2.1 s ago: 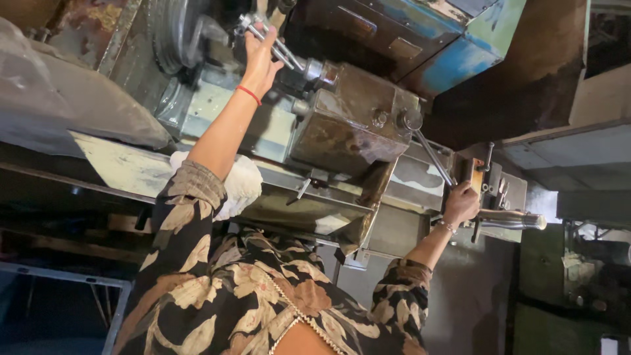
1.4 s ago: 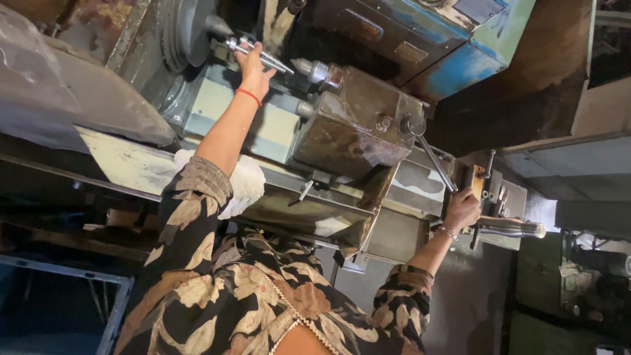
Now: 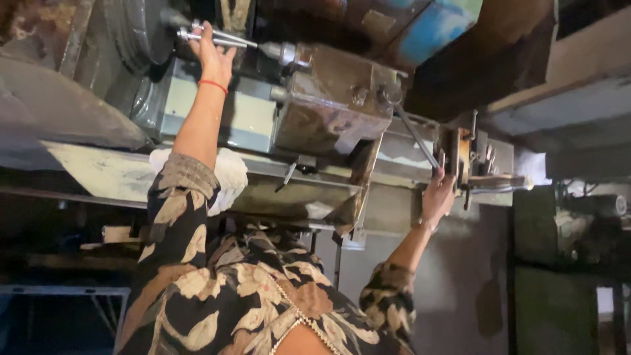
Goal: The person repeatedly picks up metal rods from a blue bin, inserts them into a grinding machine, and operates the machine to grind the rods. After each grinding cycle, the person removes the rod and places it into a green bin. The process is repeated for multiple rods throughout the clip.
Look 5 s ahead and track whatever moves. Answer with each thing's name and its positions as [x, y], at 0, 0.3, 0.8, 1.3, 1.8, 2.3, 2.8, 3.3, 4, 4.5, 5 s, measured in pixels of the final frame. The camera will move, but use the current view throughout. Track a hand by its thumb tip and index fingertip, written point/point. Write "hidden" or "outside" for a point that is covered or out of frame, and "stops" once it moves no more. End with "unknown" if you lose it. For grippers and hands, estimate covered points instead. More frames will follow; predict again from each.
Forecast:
steel rod: [215, 40] [214, 50] [197, 75] [116, 247] [86, 308] [87, 345] [90, 335] [136, 337] stops
steel rod: [225, 36] [225, 45] [234, 55] [234, 55] hidden hidden hidden hidden hidden hidden hidden
ring-shaped metal clamp with screw: [183, 35] [184, 48] [160, 91] [94, 278] outside outside outside outside outside outside outside
ring-shaped metal clamp with screw: [197, 28] [197, 37] [206, 47] [206, 47] hidden hidden hidden hidden hidden hidden hidden
long steel tailstock lever: [417, 138] [414, 143] [425, 151] stops
left hand: outside [203, 15]/[192, 17] [192, 103]/[188, 113] [107, 273]/[87, 277] outside outside outside outside outside outside outside
right hand: [438, 168]/[442, 176] [424, 177]/[439, 172] [353, 254]/[345, 256] [269, 258]/[268, 257] outside outside outside outside outside outside outside

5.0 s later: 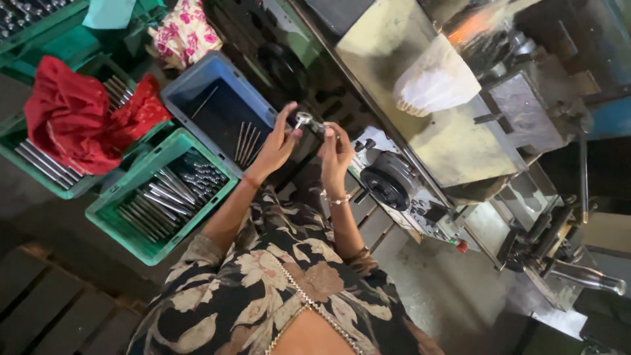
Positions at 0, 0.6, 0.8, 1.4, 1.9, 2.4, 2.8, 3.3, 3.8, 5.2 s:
steel rod: [297, 125] [305, 137] [303, 133] [289, 159] [312, 149] [324, 162] [300, 180] [324, 168] [309, 169] [499, 35]
ring-shaped metal clamp with screw: [306, 119] [315, 134] [315, 130] [316, 132] [325, 153] [337, 168] [338, 169] [350, 173] [354, 151] hidden
long steel tailstock lever: [584, 176] [584, 176] [584, 176] [584, 176] [584, 176] [584, 176] [584, 176] [584, 176] [584, 176] [564, 181]
left hand: [298, 130]/[297, 115] [314, 142]/[319, 129] [322, 136]/[318, 122] [330, 137]/[320, 137] [341, 159]/[333, 154] [356, 175]/[348, 171] [350, 172]/[346, 171] [364, 179]/[355, 178] [358, 153]/[352, 152] outside
right hand: [329, 131]/[325, 126] [326, 151]/[328, 142] [340, 144]/[337, 138] [338, 153]/[340, 155] [338, 173]/[352, 169] [352, 191]/[359, 180] [345, 204]/[343, 203] [358, 212]/[352, 217] [367, 184]/[388, 193] outside

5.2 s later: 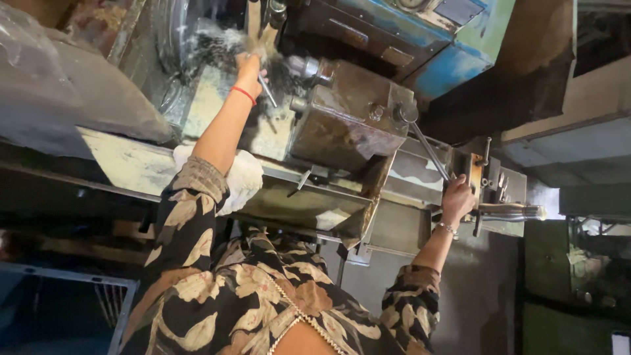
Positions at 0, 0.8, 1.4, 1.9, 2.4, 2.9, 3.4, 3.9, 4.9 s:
steel rod: hidden [257, 43] [271, 42] [253, 47] [259, 52] [249, 44] [245, 42] [186, 143] outside
steel rod: [264, 87] [263, 75] [283, 61] [261, 49] [267, 51] [258, 43] [259, 46] [259, 46] hidden
ring-shaped metal clamp with screw: hidden hidden hidden [239, 29] [244, 31] [232, 28] [221, 41] [205, 59] hidden
ring-shaped metal clamp with screw: hidden [231, 33] [246, 28] [228, 38] [234, 38] [221, 36] [216, 25] [185, 133] outside
long steel tailstock lever: [430, 151] [429, 154] [431, 142] [433, 140] [434, 142] [429, 147] [444, 165] stops
left hand: [266, 35]/[259, 34] [260, 31]/[254, 24] [283, 10]/[272, 12] [259, 19]/[245, 14] [260, 22]/[246, 19] [246, 11]/[229, 9] outside/[228, 3] [209, 140]/[197, 156] outside
right hand: [466, 164]/[458, 181] [465, 167]/[456, 184] [470, 153]/[464, 169] [471, 151]/[464, 167] [474, 153]/[462, 169] [459, 162]/[455, 174] [441, 220]/[423, 226] [363, 261]/[352, 262] outside

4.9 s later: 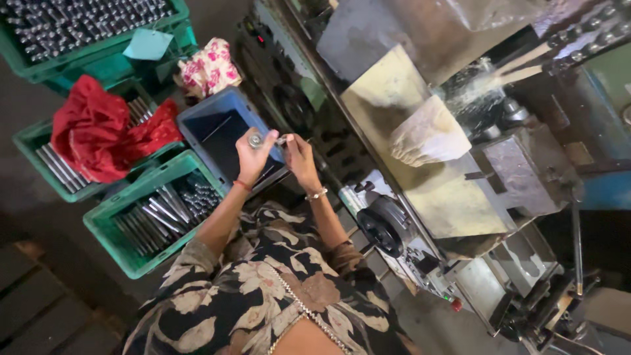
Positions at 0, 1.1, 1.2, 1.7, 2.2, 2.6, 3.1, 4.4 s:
steel rod: [255, 142] [249, 168] [251, 166] [248, 182] [248, 182] hidden hidden hidden
steel rod: hidden hidden hidden hidden [206, 167] [282, 171] [287, 183] [306, 211]
ring-shaped metal clamp with screw: [258, 141] [291, 117] [299, 127] [327, 164] [313, 170] [299, 169] [294, 181] [310, 208]
left hand: [277, 128]/[265, 140] [257, 166]/[255, 164] [253, 164]/[256, 160] [180, 185]/[184, 183] [188, 166]/[190, 158] [287, 175]/[287, 178] [298, 192]/[297, 176] [324, 220]/[318, 214]
right hand: [287, 130]/[276, 137] [310, 131]/[310, 125] [317, 141]/[317, 136] [341, 177]/[340, 173] [327, 184]/[327, 179] [318, 184]/[316, 178] [319, 196]/[312, 195] [324, 227]/[328, 226]

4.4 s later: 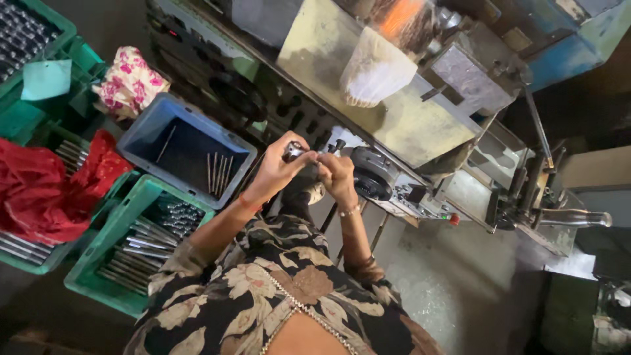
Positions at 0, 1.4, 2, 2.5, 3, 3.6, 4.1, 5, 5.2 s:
steel rod: [293, 152] [239, 190] [254, 134] [395, 60] [413, 19] [410, 26] [407, 25] [420, 15] outside
ring-shaped metal clamp with screw: [296, 150] [236, 156] [243, 105] hidden hidden hidden hidden hidden hidden
long steel tailstock lever: [538, 126] [538, 126] [538, 126] [548, 93] [542, 103] [538, 107] stops
left hand: [313, 153]/[305, 151] [237, 149]/[235, 159] [263, 86]/[261, 98] outside outside outside outside outside outside
right hand: [316, 163]/[318, 163] [307, 186]/[309, 193] [378, 133]/[382, 146] [571, 97]/[564, 108] [590, 98]/[574, 116] [589, 102]/[573, 121] [588, 101]/[572, 118] [585, 97]/[571, 113] [584, 97]/[572, 113]

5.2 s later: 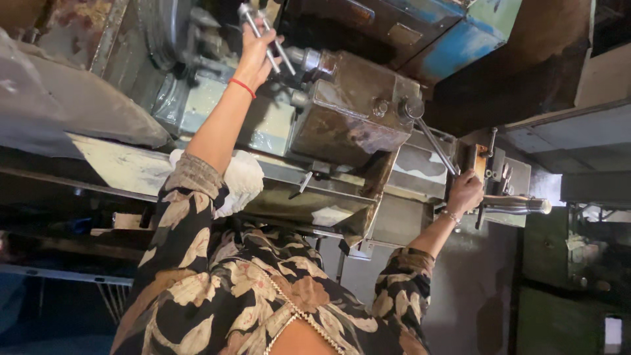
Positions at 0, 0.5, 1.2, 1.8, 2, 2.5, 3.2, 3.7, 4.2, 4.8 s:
steel rod: [261, 41] [249, 43] [233, 39] [221, 43] [230, 52] [85, 246] outside outside outside outside
steel rod: [278, 46] [263, 47] [254, 36] [258, 43] [258, 43] [258, 43] hidden hidden hidden hidden
ring-shaped metal clamp with screw: [246, 12] [226, 29] [210, 31] [211, 31] [202, 12] [101, 220] outside outside outside outside
ring-shaped metal clamp with screw: hidden [238, 29] [228, 25] [225, 28] [225, 28] [225, 28] hidden hidden hidden hidden
long steel tailstock lever: [438, 145] [438, 144] [438, 143] [444, 165] stops
left hand: [280, 18]/[266, 5] [263, 15]/[236, 5] [241, 4]/[216, 1] outside/[216, 2] [232, 7]/[228, 21] [124, 211]/[121, 224] outside outside outside outside
right hand: [475, 160]/[469, 172] [475, 156]/[468, 167] [469, 159]/[464, 172] [445, 221]/[423, 219] [379, 252]/[366, 251] [340, 268]/[334, 268] outside outside outside outside

